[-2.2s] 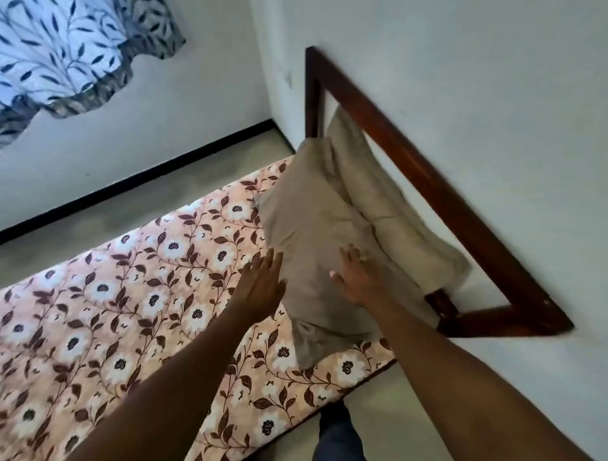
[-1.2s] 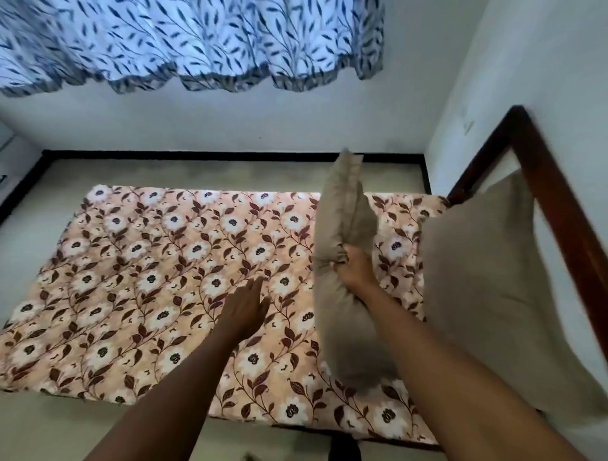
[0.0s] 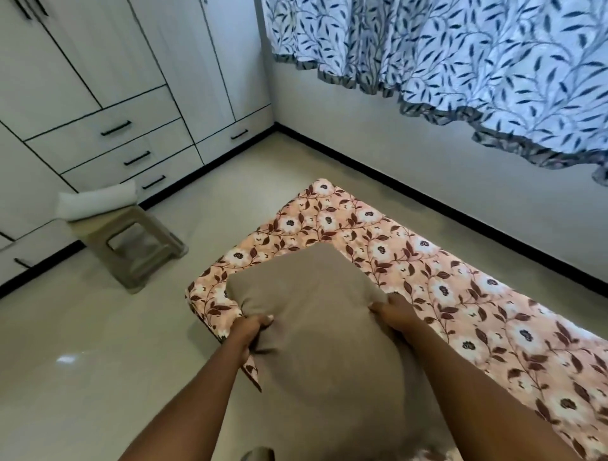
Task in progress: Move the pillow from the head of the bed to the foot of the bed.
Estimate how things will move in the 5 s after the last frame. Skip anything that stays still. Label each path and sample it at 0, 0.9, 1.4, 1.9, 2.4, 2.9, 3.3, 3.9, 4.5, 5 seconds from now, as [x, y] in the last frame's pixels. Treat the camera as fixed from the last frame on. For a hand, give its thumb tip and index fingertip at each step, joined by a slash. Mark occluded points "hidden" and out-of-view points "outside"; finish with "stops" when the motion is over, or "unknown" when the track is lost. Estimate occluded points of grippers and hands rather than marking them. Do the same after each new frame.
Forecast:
tan pillow: [323, 356] [296, 247] [355, 291] stops
tan pillow: outside outside outside outside outside outside outside outside outside [437, 427]
left hand: [276, 321]/[266, 322] [270, 241]/[272, 243] [297, 241]/[292, 247] [412, 379]/[398, 374] outside outside outside outside outside [404, 433]/[400, 423]
right hand: [371, 303]/[378, 304] [315, 214]/[320, 211] [324, 250]/[335, 246] [444, 444]/[472, 432] outside outside outside outside outside [565, 439]/[565, 448]

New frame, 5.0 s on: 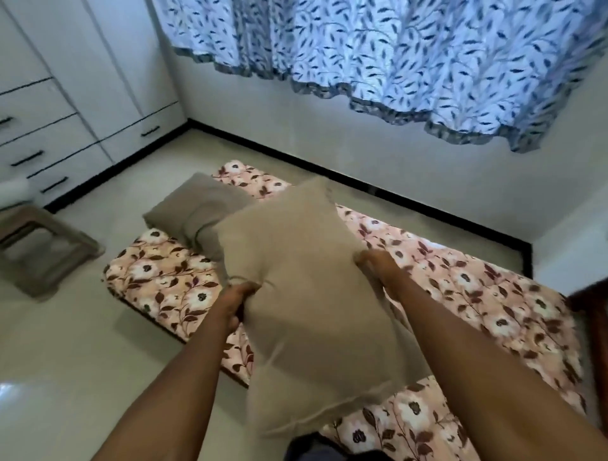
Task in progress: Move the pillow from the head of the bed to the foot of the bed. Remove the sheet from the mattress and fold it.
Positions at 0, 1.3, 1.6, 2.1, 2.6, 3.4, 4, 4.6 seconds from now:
tan pillow: [313, 309] [212, 206] stops
peach floral bed sheet: [427, 285] [427, 285] [427, 285] [427, 285] [427, 285] [200, 287] [191, 310] [181, 298]
left hand: [263, 287]/[264, 286] [183, 198]/[169, 197] [175, 205]/[172, 201] [125, 227]/[125, 227] [61, 246]/[63, 244] [94, 271]/[94, 271] [132, 269]/[133, 266] [104, 271]/[105, 270]
right hand: [352, 257]/[354, 263] [205, 208]/[215, 196] [205, 207]/[214, 198] [168, 227]/[178, 220] [122, 236]/[135, 224] [129, 284]/[141, 270] [149, 250]/[146, 264] [153, 249]/[148, 263]

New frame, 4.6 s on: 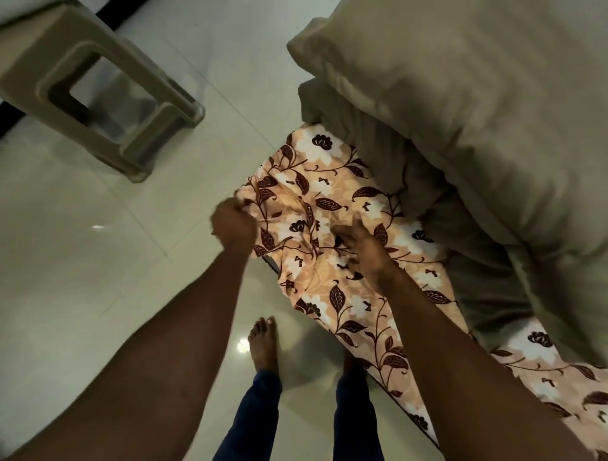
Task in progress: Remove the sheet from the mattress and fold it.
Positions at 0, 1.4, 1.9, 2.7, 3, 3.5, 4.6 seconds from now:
peach floral bed sheet: [371, 295] outside outside outside outside outside outside
left hand: [243, 213]/[244, 208] [101, 225]/[125, 224] outside outside outside outside outside
right hand: [359, 210]/[331, 227] [200, 256]/[259, 211] [56, 76]/[125, 34] outside outside outside outside

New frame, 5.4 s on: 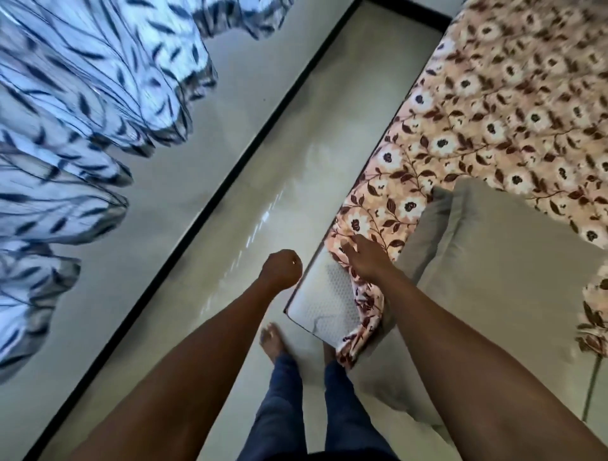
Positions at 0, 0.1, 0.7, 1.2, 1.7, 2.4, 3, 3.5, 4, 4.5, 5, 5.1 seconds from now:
peach floral bed sheet: [494, 133] [494, 133] [494, 133] [494, 133] [494, 133] [494, 133] [542, 30] [546, 62] [536, 85] [538, 94] stops
left hand: [296, 263]/[298, 264] [283, 251]/[284, 247] [221, 162]/[220, 140] [328, 52]/[332, 37] outside outside outside outside [504, 7]/[498, 19] outside outside outside/[479, 13]
right hand: [343, 242]/[353, 238] [332, 237]/[344, 233] [277, 181]/[298, 154] [360, 88]/[385, 73] outside outside outside [551, 11]/[528, 19] outside/[530, 2] outside outside/[458, 17] [441, 7]/[431, 36]

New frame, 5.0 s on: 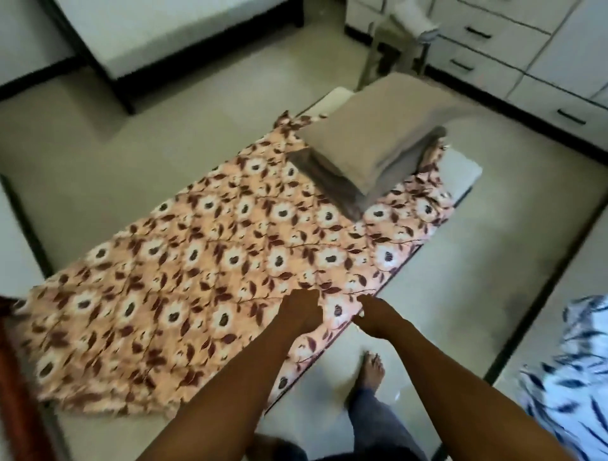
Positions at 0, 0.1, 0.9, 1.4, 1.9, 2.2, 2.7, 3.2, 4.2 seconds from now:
left hand: [319, 306]/[315, 295] [354, 290]/[348, 279] [551, 163]/[540, 155] [584, 104]/[573, 98] [553, 49]/[538, 49] [492, 26]/[479, 28] outside/[397, 2] [340, 1]/[329, 10] [183, 58]/[178, 72]
right hand: [352, 315]/[360, 294] [387, 299]/[396, 280] [578, 180]/[589, 170] outside [575, 47]/[569, 44] [509, 22]/[502, 19] outside outside [167, 53]/[152, 65]

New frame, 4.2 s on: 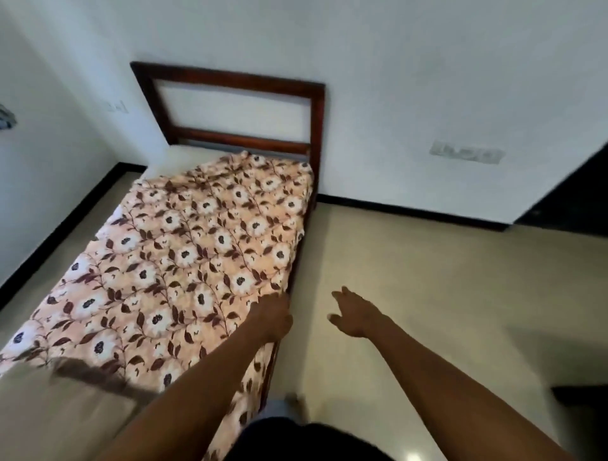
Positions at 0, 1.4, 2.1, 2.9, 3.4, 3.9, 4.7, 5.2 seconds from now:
tan pillow: [105, 382] [105, 382] [105, 382] [105, 382] [105, 382] [105, 382] [105, 382] outside
tan pillow: [52, 418] [52, 418] [52, 418] [52, 418] [52, 418] [52, 418] outside outside
peach floral bed sheet: [181, 271] [224, 208] [214, 202] [176, 239] [172, 274] [143, 285] [118, 325] [150, 347]
left hand: [290, 314]/[284, 295] [290, 180]/[290, 170] [263, 188]/[260, 191] [237, 220]/[236, 224] [220, 261]/[210, 273] [205, 340]/[201, 350] outside outside
right hand: [331, 314]/[336, 288] [305, 162]/[309, 166] [282, 168]/[292, 162] [228, 202]/[229, 207] [267, 252]/[270, 242] [183, 288]/[189, 287] [74, 416]/[86, 396] [69, 450]/[76, 439]

